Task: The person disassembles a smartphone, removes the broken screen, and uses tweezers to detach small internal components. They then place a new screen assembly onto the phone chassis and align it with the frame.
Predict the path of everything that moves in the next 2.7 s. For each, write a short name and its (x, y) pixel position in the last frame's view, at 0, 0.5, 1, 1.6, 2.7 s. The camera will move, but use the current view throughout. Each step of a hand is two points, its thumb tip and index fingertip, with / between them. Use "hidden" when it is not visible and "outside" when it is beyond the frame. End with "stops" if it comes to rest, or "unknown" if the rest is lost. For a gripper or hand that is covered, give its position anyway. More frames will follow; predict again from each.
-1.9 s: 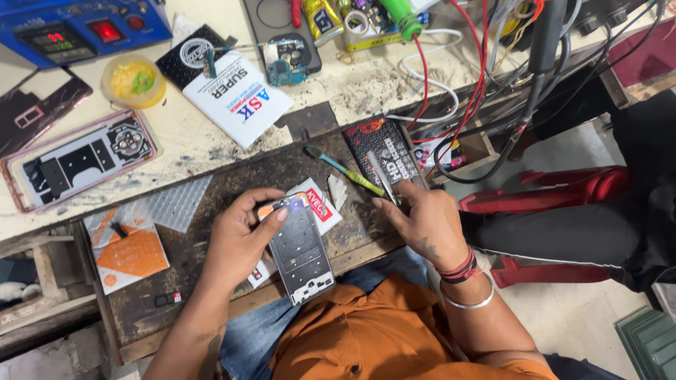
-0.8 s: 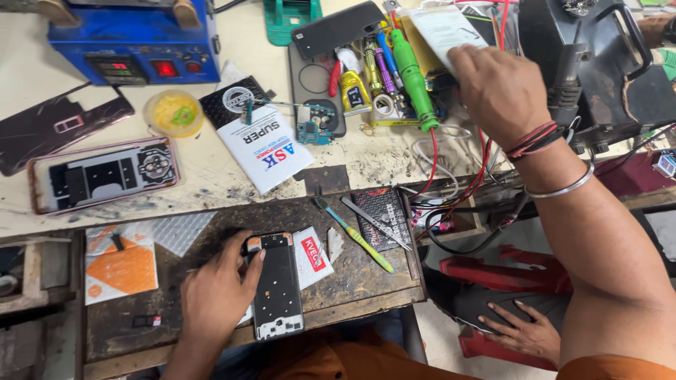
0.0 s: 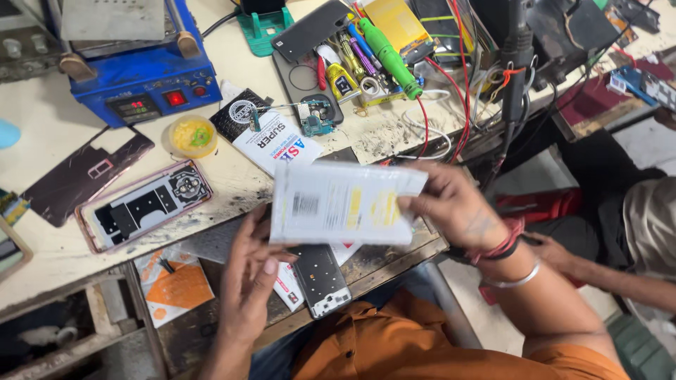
white screen packet with gold logo: (346, 204) (287, 275) (214, 285) (333, 140) (436, 21)
black Crown LCD replacement screen: hidden hidden (317, 288) (368, 170) (380, 190)
left hand: (277, 261)/(262, 207) (281, 288)/(263, 202) (207, 274)/(188, 205) (301, 239)/(272, 195) (348, 221)/(341, 208)
right hand: (402, 201)/(391, 181) (332, 280)/(312, 256) (361, 285)/(352, 274) (407, 190)/(403, 173) (411, 169)/(397, 153)

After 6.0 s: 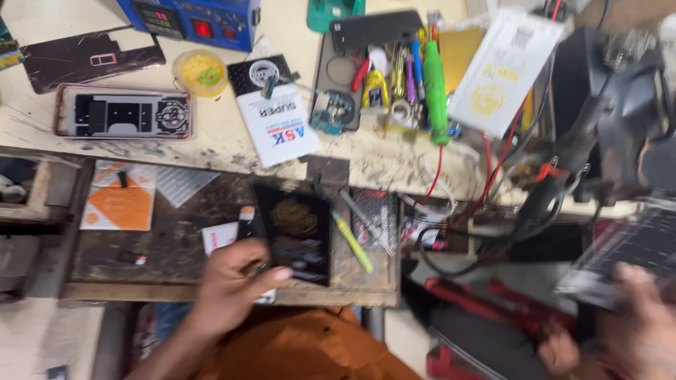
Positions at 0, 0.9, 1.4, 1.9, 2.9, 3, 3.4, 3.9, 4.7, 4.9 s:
black Crown LCD replacement screen: (295, 232) (319, 231) (336, 232) (303, 238) (284, 227) (284, 227) (267, 228) (262, 236) (284, 244) (286, 245)
phone chassis with orange flex cable: (628, 253) (287, 236) (266, 229) (259, 224) (248, 221) (245, 219) (261, 224) (261, 237) (282, 246) (284, 247)
left hand: (285, 275)/(269, 278) (251, 255)/(263, 215) (234, 222)/(285, 205) (230, 216)/(272, 203) (227, 226)/(271, 210) (229, 225)/(275, 214) (219, 221)/(283, 201) (220, 222)/(287, 209) (249, 233)/(302, 224) (262, 236)/(304, 223)
right hand: (599, 268)/(675, 237) (315, 255)/(307, 242) (323, 263)/(318, 238) (306, 266)/(303, 242) (294, 256)/(293, 242) (293, 256)/(294, 248) (280, 257)/(293, 229) (260, 318)/(264, 259) (279, 312)/(276, 256) (283, 315)/(281, 255)

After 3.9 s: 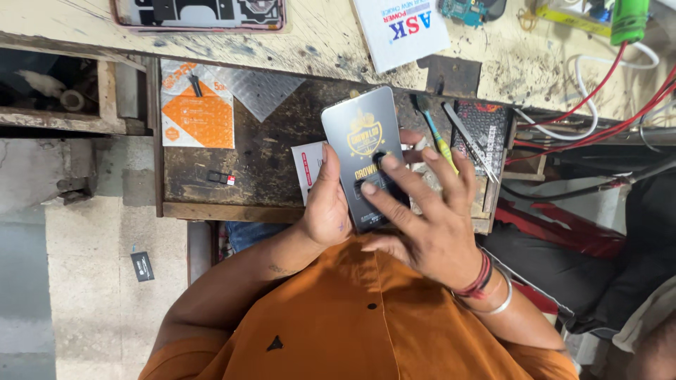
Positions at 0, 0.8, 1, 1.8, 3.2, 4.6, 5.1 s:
black Crown LCD replacement screen: (367, 159) (383, 167) (384, 168) (408, 203) hidden hidden hidden
phone chassis with orange flex cable: (365, 161) (380, 169) (382, 170) (408, 205) (381, 138) (342, 162) (339, 162)
left hand: (322, 143)/(396, 128) (348, 155)/(403, 145) (363, 159)/(404, 143) (408, 207)/(428, 195) (362, 171)/(337, 120) (337, 158)/(374, 124) (326, 156)/(373, 125)
right hand: (363, 244)/(370, 187) (372, 235)/(376, 181) (375, 238)/(381, 179) (418, 192)/(420, 174) (407, 191)/(417, 173) (394, 220)/(409, 202) (393, 221)/(404, 205)

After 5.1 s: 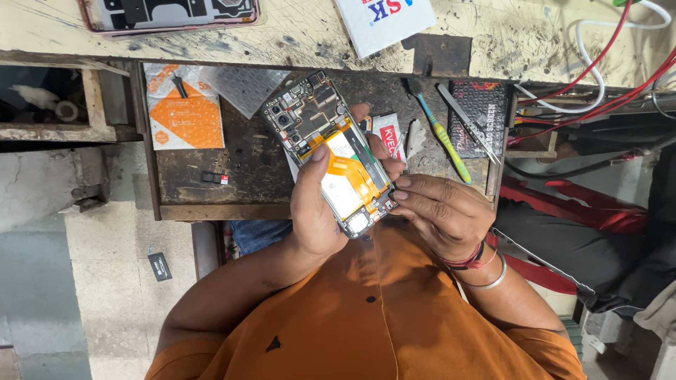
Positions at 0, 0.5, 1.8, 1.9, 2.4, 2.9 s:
black Crown LCD replacement screen: hidden hidden (360, 168) (360, 167) (353, 173) (314, 177)
phone chassis with orange flex cable: (331, 154) (335, 153) (370, 163) (370, 162) (362, 167) (328, 164)
left hand: (315, 149)/(363, 113) (294, 146)/(362, 113) (368, 178)/(363, 121) (369, 178)/(367, 122) (356, 191)/(358, 125) (302, 178)/(335, 115)
right hand: (390, 210)/(400, 194) (385, 213)/(403, 192) (387, 238)/(387, 178) (386, 238)/(386, 177) (384, 252)/(391, 173) (388, 217)/(398, 189)

